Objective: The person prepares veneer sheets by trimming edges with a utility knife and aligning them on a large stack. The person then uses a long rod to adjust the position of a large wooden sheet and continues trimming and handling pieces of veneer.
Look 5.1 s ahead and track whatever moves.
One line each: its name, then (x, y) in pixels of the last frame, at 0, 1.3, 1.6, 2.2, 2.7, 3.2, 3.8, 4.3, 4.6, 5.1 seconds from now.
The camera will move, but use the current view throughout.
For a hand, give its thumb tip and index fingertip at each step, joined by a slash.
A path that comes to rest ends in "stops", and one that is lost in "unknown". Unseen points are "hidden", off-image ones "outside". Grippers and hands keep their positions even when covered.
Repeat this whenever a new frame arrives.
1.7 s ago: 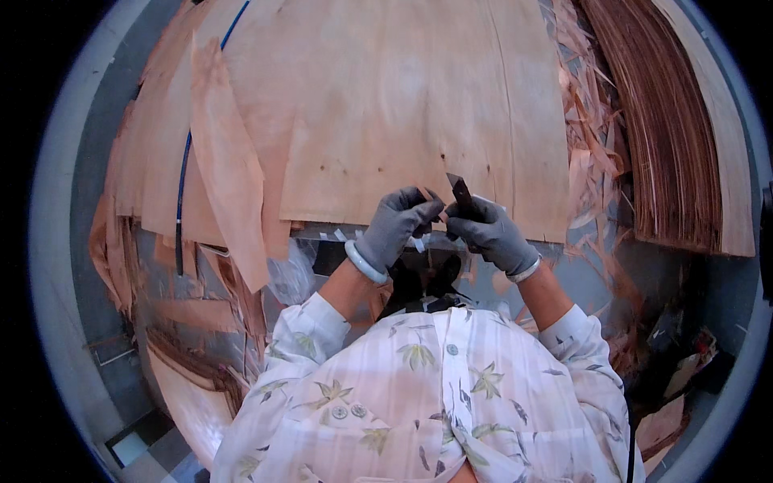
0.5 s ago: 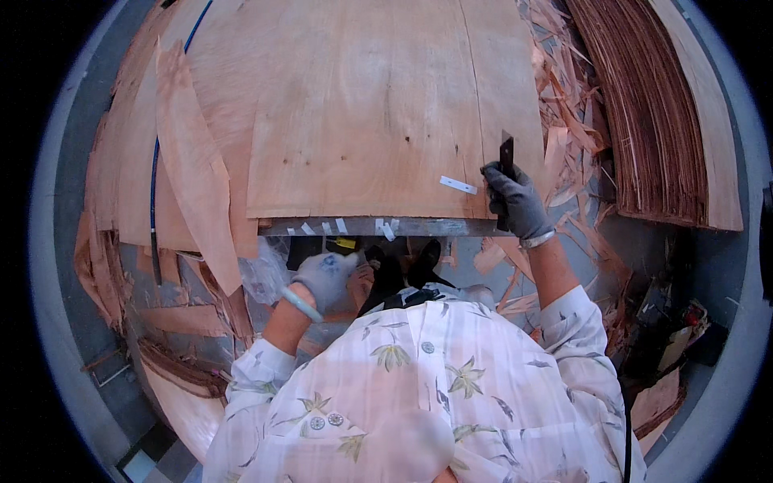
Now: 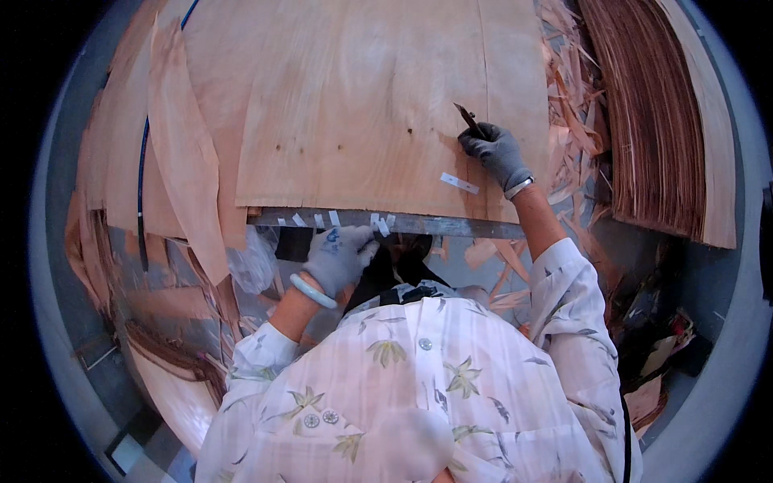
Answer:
black utility knife: (471, 122) (482, 191) (524, 149) (484, 111) (484, 114) (466, 132) (494, 215) (508, 242) (519, 242) (533, 250)
short white tape strip: (383, 226) (456, 196) (496, 150) (464, 115) (464, 122) hidden hidden (472, 159) stops
left hand: (373, 248)/(372, 242) (444, 207)/(453, 197) (442, 161)/(449, 144) (446, 166)/(453, 149) (445, 174)/(452, 153) (445, 173)/(455, 147) (451, 172)/(466, 145) (350, 197)/(355, 166) (223, 259)/(215, 252) (159, 211)/(153, 211)
right hand: (464, 140)/(462, 135) (468, 219)/(459, 186) (507, 165)/(499, 161) (470, 125)/(466, 122) (476, 134)/(470, 127) (465, 148)/(476, 144) (484, 234)/(478, 224) (491, 240)/(488, 238) (504, 239)/(504, 237) (510, 250)/(519, 251)

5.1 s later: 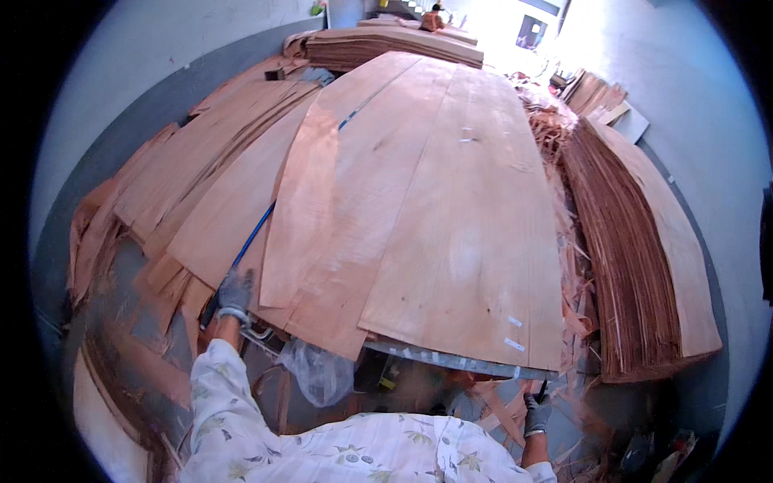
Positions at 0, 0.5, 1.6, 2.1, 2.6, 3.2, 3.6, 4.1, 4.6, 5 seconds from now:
black utility knife: (542, 391) (511, 375) (492, 354) (481, 432) (470, 451) (473, 448) (475, 449) (467, 431) (397, 395) (523, 384)
long blue rod with black handle: (268, 213) (230, 144) (463, 248) (437, 281) (320, 319) (420, 347) (462, 369) (454, 366) (383, 238) (383, 238)
large taped veneer sheet: (471, 205) (471, 205) (471, 205) (471, 205) (499, 259) (507, 271) (488, 264) (480, 261) (466, 267) (476, 278)
left hand: (245, 280)/(234, 275) (182, 241)/(179, 237) (429, 426)/(438, 419) (375, 252)/(375, 247) (368, 301)/(349, 288) (387, 273)/(391, 263) (365, 288)/(368, 280) (364, 292)/(364, 289) (362, 300)/(361, 296) (413, 322)/(420, 306)
right hand: (526, 393)/(531, 395) (510, 395)/(510, 385) (480, 360)/(473, 356) (477, 441)/(480, 436) (461, 469)/(461, 460) (456, 463)/(460, 456) (466, 460)/(466, 457) (458, 433)/(462, 422) (404, 401)/(402, 389) (511, 391)/(507, 388)

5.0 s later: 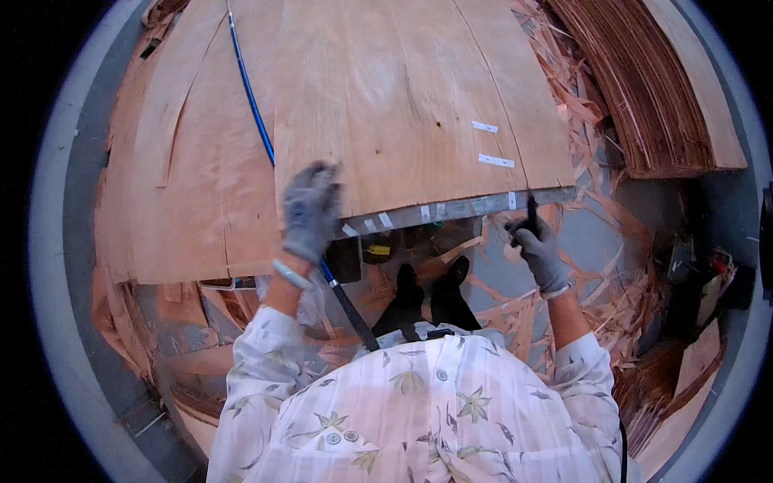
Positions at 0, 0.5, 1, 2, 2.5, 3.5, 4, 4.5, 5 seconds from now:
black utility knife: (531, 213) (531, 211) (530, 209) (528, 203) (522, 208) (378, 285) (425, 217) (578, 285) (644, 242)
long blue rod with black handle: (257, 117) (257, 117) (257, 117) (257, 117) (257, 117) (257, 117) (251, 37) (568, 266) (626, 226)
large taped veneer sheet: (405, 78) (405, 78) (405, 78) (405, 78) (405, 78) (394, 55) (368, 11) (410, 8) (585, 28)
left hand: (336, 188)/(334, 164) (432, 155)/(433, 128) (432, 137)/(435, 125) (421, 121)/(420, 115) (434, 147)/(434, 125) (287, 194)/(279, 197) (253, 137)/(256, 123) (321, 240)/(308, 227) (623, 142)/(612, 132)
right hand: (517, 228)/(511, 222) (522, 224)/(516, 221) (520, 223)/(515, 224) (515, 217)/(512, 212) (510, 225)/(507, 218) (376, 299)/(360, 287) (415, 234)/(413, 209) (564, 294)/(566, 272) (638, 252)/(646, 226)

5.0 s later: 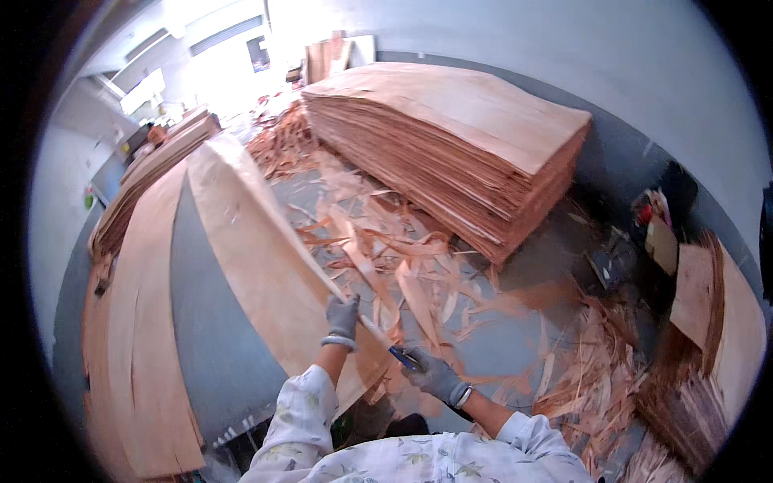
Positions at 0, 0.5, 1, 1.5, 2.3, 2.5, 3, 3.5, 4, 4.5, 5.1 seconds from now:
black utility knife: (408, 360) (527, 237) (594, 148) (589, 136) (570, 122) (568, 118) (563, 120) (565, 117) (574, 107) (568, 112) (570, 118)
long blue rod with black handle: (399, 355) (519, 243) (586, 143) (584, 131) (568, 121) (571, 120) (570, 128) (576, 126) hidden hidden (590, 130)
large taped veneer sheet: (266, 248) (408, 149) (486, 91) (499, 87) (490, 98) (483, 118) (501, 106) (502, 100) (502, 123) (513, 135) (521, 128)
left hand: (356, 294)/(348, 293) (478, 179)/(471, 179) (557, 106)/(541, 102) (561, 104)/(547, 102) (533, 127)/(526, 129) (529, 158)/(530, 163) (506, 164)/(511, 165) (514, 132)/(509, 133) (514, 176)/(517, 179) (513, 204)/(508, 205) (503, 214)/(500, 216)
right hand: (404, 373)/(399, 347) (528, 252)/(519, 239) (591, 161)/(590, 145) (588, 142)/(586, 136) (568, 125)/(565, 123) (567, 120)/(566, 121) (563, 120)/(560, 122) (564, 119)/(565, 121) (574, 110)/(574, 110) (567, 116)/(566, 118) (569, 121)/(569, 123)

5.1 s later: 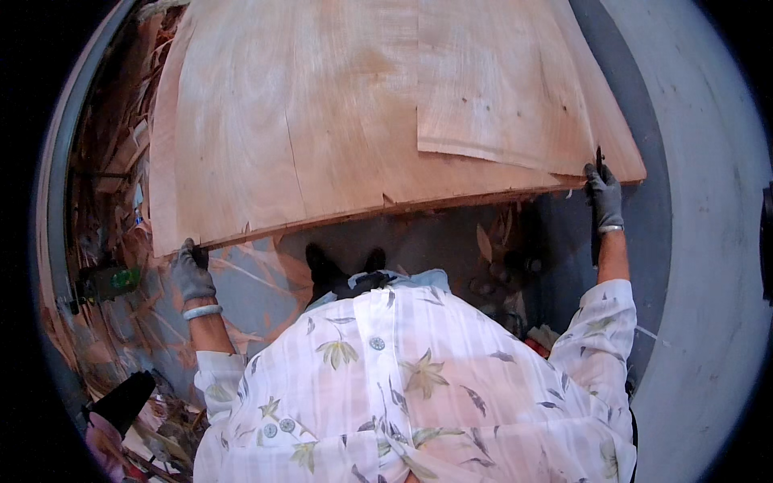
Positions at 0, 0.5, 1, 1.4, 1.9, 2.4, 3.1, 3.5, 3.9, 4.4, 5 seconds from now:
black utility knife: (599, 163) (541, 230) hidden hidden hidden (601, 187) (578, 181) (580, 196) (583, 190) (180, 216) (72, 262)
long blue rod with black handle: (595, 235) (531, 191) (629, 198) (601, 64) (590, 44) (561, 47) (547, 64) (552, 37) (542, 19) (103, 152) (46, 253)
large taped veneer sheet: (374, 85) (363, 17) (352, 61) (343, 53) (342, 64) (342, 40) (333, 54) (350, 13) (353, 27) outside outside
left hand: (188, 243)/(188, 240) (189, 225)/(199, 216) (187, 227)/(173, 226) (209, 198)/(174, 222) (219, 219)/(223, 219) (225, 188)/(196, 198) (218, 227)/(216, 216) (234, 219)/(239, 215) (244, 204)/(262, 202) (206, 388)/(211, 383) (224, 426)/(225, 427)
right hand: (587, 167)/(589, 166) (520, 238)/(522, 233) (622, 214)/(625, 207) (622, 218)/(631, 199) (607, 198)/(617, 186) (586, 195)/(587, 191) (565, 195)/(566, 195) (559, 202)/(560, 204) (563, 197)/(567, 204) (187, 240)/(196, 238) (77, 274)/(80, 275)

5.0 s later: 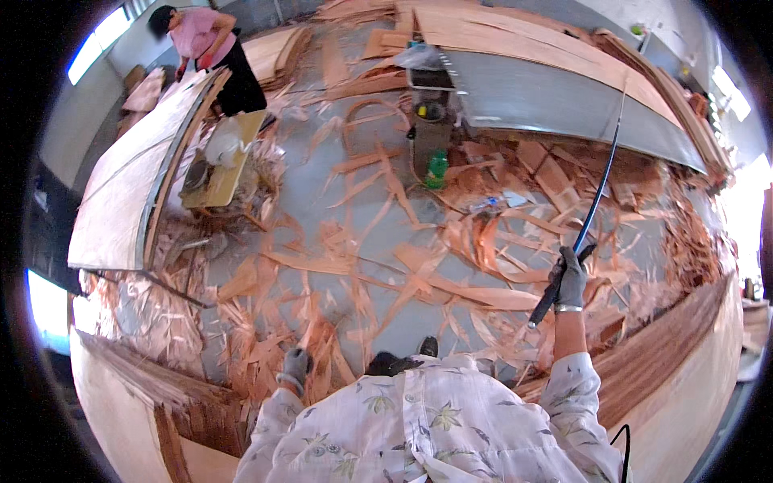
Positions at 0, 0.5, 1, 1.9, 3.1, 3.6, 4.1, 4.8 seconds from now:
black utility knife: (583, 255) (436, 143) (384, 89) (454, 58) outside outside (437, 8) outside
long blue rod with black handle: (603, 187) (483, 102) (455, 53) (428, 23) (422, 39) (415, 27) (415, 18) (416, 3)
wide reddish veneer sheet: (543, 46) (543, 46) (543, 46) (495, 51) (492, 25) (492, 24) (475, 36) (476, 24)
left hand: (305, 352)/(306, 356) (294, 340)/(297, 343) (347, 105)/(347, 104) (344, 44)/(343, 46) (399, 39)/(401, 44) (403, 26)/(407, 31) (407, 20)/(410, 23) (402, 1)/(410, 6)
right hand: (566, 250)/(561, 253) (421, 148)/(415, 151) (373, 94)/(367, 98) (445, 58)/(443, 62) outside (430, 1)/(431, 4) (429, 7)/(428, 12) outside

